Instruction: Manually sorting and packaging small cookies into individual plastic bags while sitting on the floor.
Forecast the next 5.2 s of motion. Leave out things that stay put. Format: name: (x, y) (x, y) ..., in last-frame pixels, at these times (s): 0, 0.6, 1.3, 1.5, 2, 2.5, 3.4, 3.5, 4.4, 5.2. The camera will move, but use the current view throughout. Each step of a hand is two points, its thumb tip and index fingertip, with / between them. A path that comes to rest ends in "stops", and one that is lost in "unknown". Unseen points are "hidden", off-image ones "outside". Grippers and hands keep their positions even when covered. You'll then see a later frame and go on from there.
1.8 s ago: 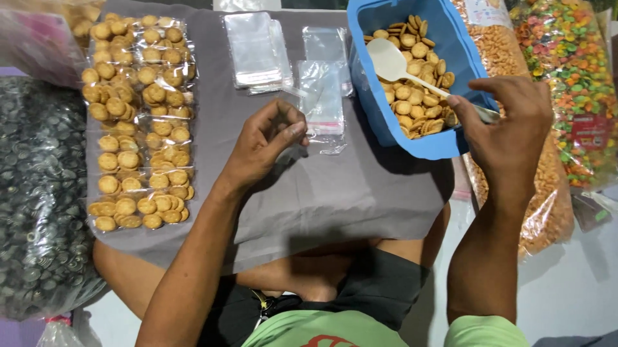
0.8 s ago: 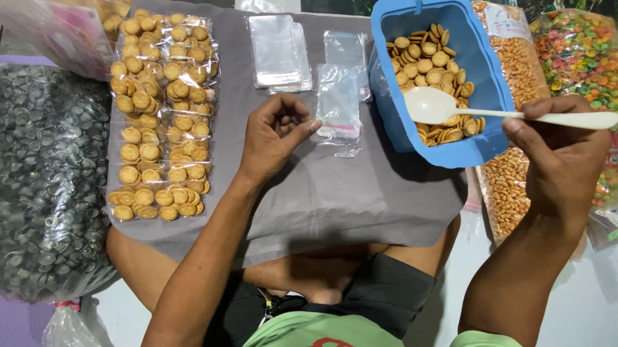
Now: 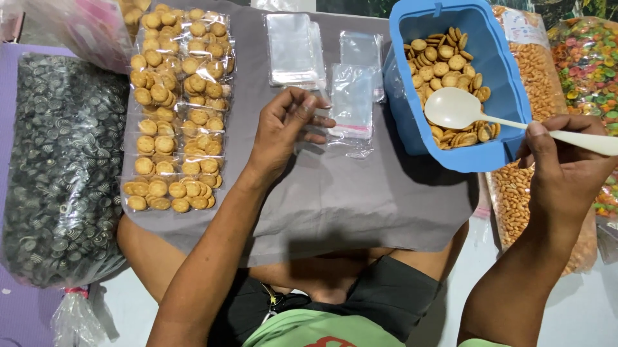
white plastic spoon: (485, 118) (507, 96) (490, 101) (509, 105) (494, 112) (501, 125) (472, 127) (459, 128) (486, 123) (503, 127)
small clear plastic bag: (311, 120) (303, 122) (318, 130) (319, 139) (326, 141) (330, 142) (330, 143) (333, 143) (324, 133) (310, 133)
small round cookie: hidden hidden hidden hidden hidden (448, 109) (415, 120) (401, 121) (433, 113) (456, 114)
left hand: (312, 105)/(314, 103) (296, 99)/(301, 103) (327, 128)/(321, 120) (332, 138)/(321, 104) (336, 138)/(337, 115) (336, 140)/(336, 115) (336, 139)/(339, 116) (337, 142)/(340, 116) (327, 128)/(332, 124) (322, 120)/(325, 120)
right hand: (535, 126)/(554, 127) (560, 120)/(551, 116) (534, 141)/(526, 130) (554, 138)/(550, 133) (544, 140)/(533, 136) (572, 143)/(563, 140) (571, 143)/(558, 140) (553, 139)/(544, 138) (587, 143)/(574, 140) (599, 152)/(585, 148)

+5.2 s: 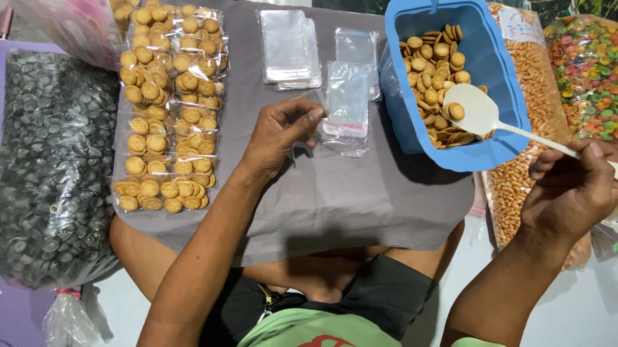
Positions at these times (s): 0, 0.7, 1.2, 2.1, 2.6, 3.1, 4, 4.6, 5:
white plastic spoon: (502, 125) (516, 102) (507, 112) (494, 120) (495, 119) (495, 115) (462, 121) (443, 130) (439, 133)
small clear plastic bag: (307, 130) (311, 127) (315, 122) (315, 140) (331, 138) (358, 115) (371, 142) (366, 155) (362, 156)
small round cookie: hidden hidden hidden (438, 99) (439, 96) (442, 95) (400, 111) (388, 125) (382, 132)
left hand: (319, 116)/(322, 116) (322, 120)/(321, 113) (314, 103)/(316, 110) (320, 129)/(334, 115) (332, 142)/(333, 106) (359, 113)/(357, 111) (371, 138)/(367, 140) (371, 149)/(372, 139) (371, 157)/(374, 139)
right hand: (597, 151)/(584, 147) (568, 137)/(559, 130) (561, 146)/(547, 140) (570, 141)/(553, 137) (581, 142)/(564, 136) (591, 140)/(579, 137) (557, 133)/(536, 132) (534, 138)/(518, 137) (517, 144)/(509, 141)

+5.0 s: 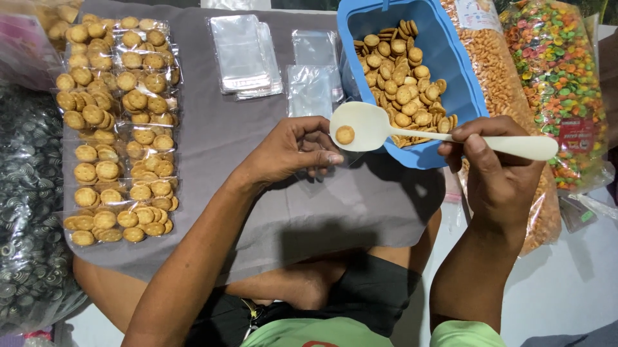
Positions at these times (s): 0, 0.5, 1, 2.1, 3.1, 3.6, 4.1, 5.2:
white plastic spoon: (401, 132) (453, 100) (441, 120) (440, 120) (474, 112) (442, 109) (433, 111) (433, 122)
small clear plastic bag: (328, 161) (329, 145) (326, 140) (331, 159) (332, 135) (319, 144) stops
small round cookie: (345, 135) (315, 141) (313, 140) (318, 152) (320, 154) (301, 158) (298, 161) hidden
small round cookie: hidden hidden hidden (377, 112) (335, 138) (313, 166) (307, 170) (305, 170)
left hand: (336, 162)/(339, 143) (335, 146)/(341, 135) (334, 147)/(338, 131) (338, 170)/(346, 138) (328, 126)/(342, 122) (323, 124)/(331, 132) (319, 119)/(331, 138) (316, 116)/(323, 141)
right hand: (474, 137)/(467, 135) (522, 135)/(504, 120) (498, 135)/(482, 132) (540, 130)/(520, 123) (550, 135)/(528, 127) (498, 123)/(488, 117) (486, 130)/(476, 124) (496, 127)/(476, 130)

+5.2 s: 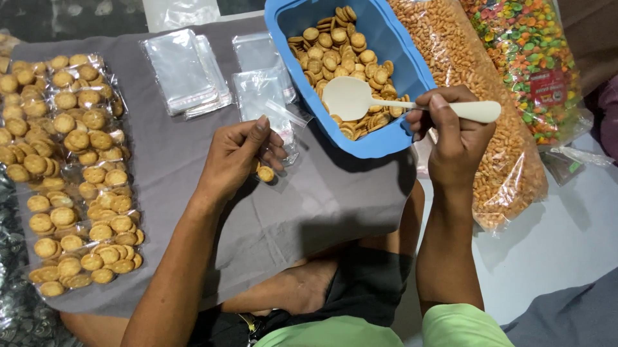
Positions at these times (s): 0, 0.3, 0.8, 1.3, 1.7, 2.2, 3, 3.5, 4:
white plastic spoon: (379, 102) (381, 103) (404, 92) (373, 104) (357, 105) (408, 89) (400, 98) (399, 93) (355, 94)
small round cookie: hidden (332, 105) (341, 89) (309, 112) (283, 148) (274, 158) (269, 150) (278, 160) (283, 161)
small round cookie: hidden hidden hidden hidden hidden hidden (345, 98) (336, 93) (291, 122)
left hand: (263, 118)/(279, 141) (264, 118)/(280, 143) (268, 123)/(282, 144) (276, 130)/(288, 152) (272, 133)/(288, 124) (261, 123)/(273, 115) (248, 108)/(272, 114) (265, 121)/(287, 127) (269, 127)/(292, 125)
right hand: (438, 95)/(422, 102) (439, 99)/(424, 106) (476, 91)/(466, 89) (456, 96)/(439, 91) (437, 111)/(420, 105) (493, 92)/(473, 95) (475, 84)/(457, 89) (492, 81)/(472, 84) (435, 84)/(417, 86)

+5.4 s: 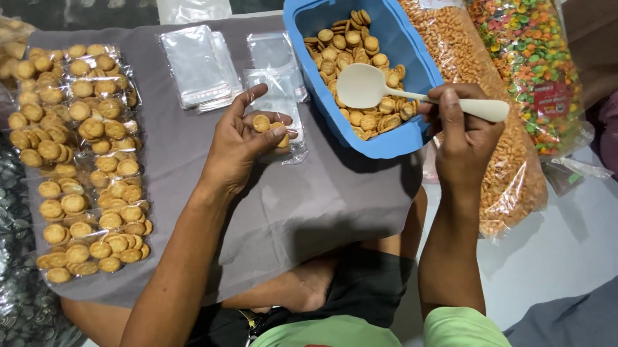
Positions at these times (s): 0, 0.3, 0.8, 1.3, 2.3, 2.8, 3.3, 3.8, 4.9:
white plastic spoon: (394, 93) (389, 89) (392, 103) (419, 99) (396, 103) (390, 106) (386, 113) (394, 101) (389, 93)
small clear plastic bag: (271, 120) (278, 123) (275, 118) (282, 127) (295, 148) (299, 150) (298, 153) (302, 144) (273, 117)
small round cookie: hidden hidden (337, 100) (359, 98) (335, 114) (331, 121) (327, 129) hidden hidden
left hand: (279, 131)/(262, 88) (287, 139)/(276, 92) (294, 138)/(281, 100) (299, 153)/(295, 105) (305, 167)/(312, 127) (302, 154)/(312, 137) (304, 157)/(314, 133) (306, 165)/(311, 134) (292, 129)/(283, 104)
right hand: (448, 94)/(436, 93) (438, 93)/(429, 93) (453, 91)/(437, 101) (493, 96)/(478, 98) (479, 98)/(463, 98) (472, 98)/(455, 97) (464, 104)/(448, 103) (481, 107)/(463, 105) (438, 89)/(424, 94)

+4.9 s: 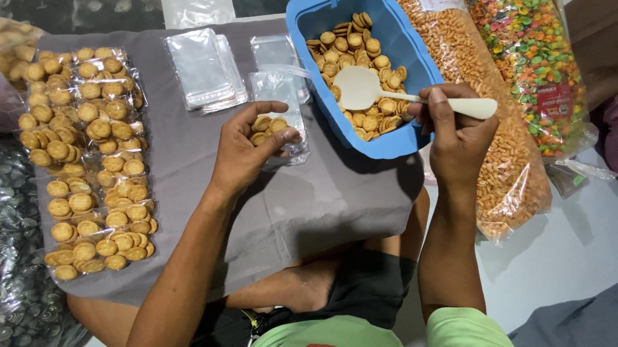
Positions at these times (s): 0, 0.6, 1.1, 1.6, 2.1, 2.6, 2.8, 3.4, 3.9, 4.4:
white plastic spoon: (388, 94) (407, 90) (412, 93) (400, 99) (409, 79) (412, 80) (409, 79) (391, 76) (369, 81) (398, 87)
small clear plastic bag: (274, 119) (285, 121) (301, 148) (304, 155) (296, 128) (272, 114) (270, 110) (273, 114) stops
small round cookie: (334, 93) (347, 85) (344, 93) (340, 107) (308, 123) hidden hidden hidden hidden hidden
left hand: (293, 131)/(284, 106) (291, 131)/(295, 105) (303, 159)/(313, 130) (306, 162)/(319, 133) (283, 130)/(304, 112) (247, 103)/(278, 86) (246, 101)/(272, 84) (279, 120)/(279, 98) (290, 131)/(281, 98) (288, 129)/(281, 99)
right hand: (437, 89)/(424, 95) (473, 88)/(462, 87) (497, 91)/(481, 90) (481, 95)/(466, 92) (495, 98)/(480, 93) (493, 91)/(477, 87) (487, 88)/(472, 86) (437, 90)/(428, 82) (404, 97)/(389, 100) (459, 89)/(444, 91)

